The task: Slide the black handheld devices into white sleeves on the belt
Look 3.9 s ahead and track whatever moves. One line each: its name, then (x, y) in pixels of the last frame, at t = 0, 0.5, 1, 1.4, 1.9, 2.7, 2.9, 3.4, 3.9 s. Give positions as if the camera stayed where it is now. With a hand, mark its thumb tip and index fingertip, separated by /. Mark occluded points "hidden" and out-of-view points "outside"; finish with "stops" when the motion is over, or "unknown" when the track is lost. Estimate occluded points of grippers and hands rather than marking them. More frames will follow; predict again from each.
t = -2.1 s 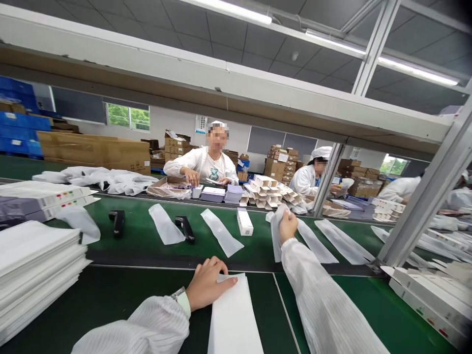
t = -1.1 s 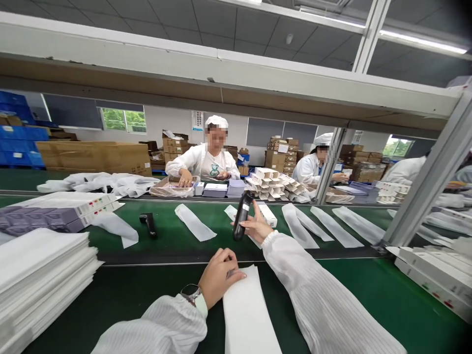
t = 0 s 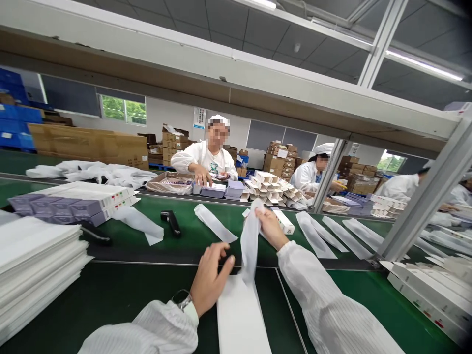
white sleeve: (250, 244) (242, 235) (295, 236) (295, 236) (295, 236) (295, 236) (295, 236) (295, 236) hidden
black handheld device: (171, 222) (171, 222) (191, 222) (235, 228) (269, 246) (279, 271) (281, 271) hidden hidden
white sleeve: (242, 319) (242, 319) (242, 319) (242, 319) (249, 336) (250, 343) (251, 344) (243, 324) (283, 223)
left hand: (233, 259)/(235, 253) (235, 279)/(234, 279) (236, 277)/(237, 280) (240, 281)/(242, 285) (242, 281)/(240, 290) (244, 294)/(237, 290) (241, 315)/(236, 305) (237, 257)/(233, 266) (238, 278)/(231, 278)
right hand: (257, 214)/(251, 223) (241, 218)/(239, 215) (199, 231)/(201, 226) (244, 215)/(253, 200) (262, 224)/(268, 211) (246, 238)/(249, 236) (244, 241)/(247, 240) (247, 283)/(239, 273) (290, 203)/(285, 204)

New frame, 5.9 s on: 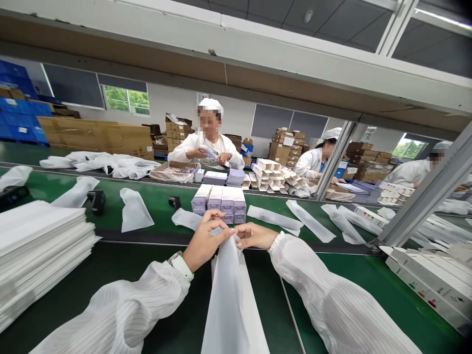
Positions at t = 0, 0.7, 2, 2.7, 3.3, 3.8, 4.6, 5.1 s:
white sleeve: (226, 295) (303, 224) (328, 230) stops
black handheld device: (175, 204) (175, 204) (220, 186) (238, 211) hidden hidden hidden hidden
white sleeve: hidden (237, 303) (232, 284) (236, 298) (202, 292) (229, 210) (265, 211) (265, 211)
black handheld device: (97, 202) (97, 202) (97, 202) (97, 202) (97, 202) (97, 202) (203, 212) (244, 202)
left hand: (232, 227)/(229, 234) (233, 261)/(225, 259) (225, 247)/(221, 257) (227, 244)/(226, 248) (225, 216)/(225, 221) (217, 217)/(215, 209) (232, 261)/(226, 262) (230, 252)/(226, 256)
right hand: (239, 247)/(229, 244) (306, 214)/(308, 213) (223, 198)/(229, 186) (236, 219)/(246, 191) (241, 221)/(229, 229) (236, 210)/(237, 204) (204, 224)/(205, 211) (243, 208)/(247, 195)

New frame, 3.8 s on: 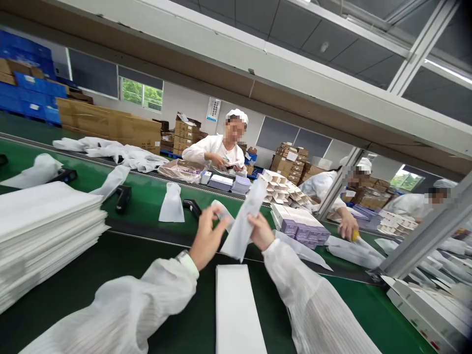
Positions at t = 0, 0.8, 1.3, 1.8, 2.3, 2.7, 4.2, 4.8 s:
white sleeve: (246, 218) (285, 225) stops
black handheld device: (193, 208) (212, 216) (260, 212) (283, 230) (272, 239) (255, 230) hidden hidden
white sleeve: (238, 310) (238, 310) (241, 310) (242, 318) (242, 325) (243, 322) (337, 238) (337, 238)
black handheld device: (122, 198) (122, 198) (122, 198) (122, 198) (122, 198) (122, 198) (122, 198) (287, 228)
white sleeve: hidden hidden hidden hidden hidden hidden (236, 315) (245, 324)
left hand: (229, 223)/(227, 215) (236, 270)/(228, 270) (235, 260)/(230, 264) (236, 268)/(227, 269) (233, 266)/(228, 271) (236, 263)/(230, 270) (233, 263)/(227, 269) (233, 260)/(230, 261)
right hand: (246, 218)/(245, 212) (208, 227)/(211, 214) (252, 218)/(256, 205) (268, 223)/(273, 215) (260, 227)/(263, 227) (254, 209)/(258, 205) (235, 221)/(237, 210) (252, 222)/(262, 205)

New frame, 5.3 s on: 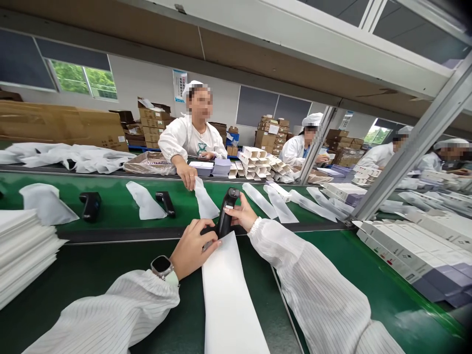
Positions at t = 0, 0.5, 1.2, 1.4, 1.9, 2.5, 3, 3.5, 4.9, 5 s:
white sleeve: (230, 293) (228, 262) (251, 192) (313, 207) stops
black handheld device: (166, 204) (166, 204) (166, 204) (194, 198) (234, 187) (215, 215) hidden hidden hidden hidden
white sleeve: hidden hidden (220, 273) (220, 273) (223, 269) (225, 296) (219, 250) (258, 196) (312, 205) (312, 205)
black handheld device: (90, 206) (90, 206) (90, 206) (90, 206) (90, 206) (90, 206) (90, 206) (90, 206) (215, 212) (214, 212)
white sleeve: hidden hidden hidden hidden hidden hidden hidden (225, 251) (221, 291) (220, 293)
left hand: (218, 240)/(216, 244) (217, 202)/(216, 207) (217, 245)/(213, 249) (216, 244)/(215, 248) (214, 241)/(213, 247) (218, 241)/(216, 245) (225, 200)/(224, 208) (221, 238)/(219, 234) (215, 244)/(214, 246) (218, 246)/(214, 248)

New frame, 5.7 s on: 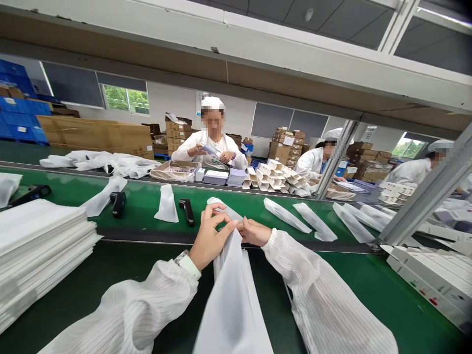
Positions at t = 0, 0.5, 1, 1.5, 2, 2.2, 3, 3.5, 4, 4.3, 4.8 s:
white sleeve: (229, 293) (228, 297) (264, 212) (246, 210) (308, 220) stops
black handheld device: (187, 210) (187, 210) (187, 210) (187, 210) (246, 204) (254, 208) hidden hidden hidden hidden hidden
white sleeve: hidden hidden (236, 295) (236, 295) (243, 289) (239, 298) (247, 269) (271, 204) (323, 216) stops
black handheld device: (118, 204) (118, 204) (118, 204) (118, 204) (118, 204) (118, 204) (118, 204) (118, 204) (181, 207) (213, 195) hidden
white sleeve: hidden hidden hidden hidden hidden hidden hidden (234, 266) (234, 266) (231, 282) (240, 293)
left hand: (235, 222)/(232, 230) (242, 222)/(236, 232) (226, 221)/(224, 215) (233, 253)/(227, 258) (230, 248)/(231, 253) (232, 250)/(229, 255) (235, 212)/(236, 221) (233, 252)/(231, 253) (231, 259)/(230, 255) (231, 250)/(235, 251) (235, 253)/(232, 257)

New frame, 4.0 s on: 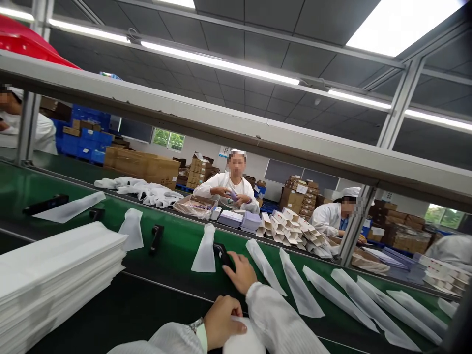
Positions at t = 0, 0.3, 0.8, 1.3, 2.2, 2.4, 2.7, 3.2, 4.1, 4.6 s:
black handheld device: (224, 258) (254, 252) (306, 294) hidden hidden hidden hidden hidden hidden hidden
white sleeve: (245, 338) outside outside outside (259, 263) (269, 263) stops
black handheld device: (156, 239) (156, 239) (156, 239) (156, 239) (156, 239) (224, 251) (245, 250) (319, 308) (339, 312) (347, 316)
left hand: (244, 331)/(243, 325) (247, 317)/(250, 320) (251, 323)/(246, 328) (265, 279)/(258, 287) (250, 338)/(244, 335) (248, 338)/(245, 342) (246, 331)/(243, 330) (253, 331)/(242, 334) (248, 334)/(244, 337) (251, 337)/(245, 335)
right hand: (231, 266)/(232, 254) (250, 259)/(256, 247) (261, 275)/(270, 253) (283, 265)/(262, 287) (248, 261)/(249, 246) (204, 267)/(205, 260) (233, 255)/(234, 244) (268, 285)/(276, 253) (265, 284)/(272, 255) (271, 283)/(278, 254)

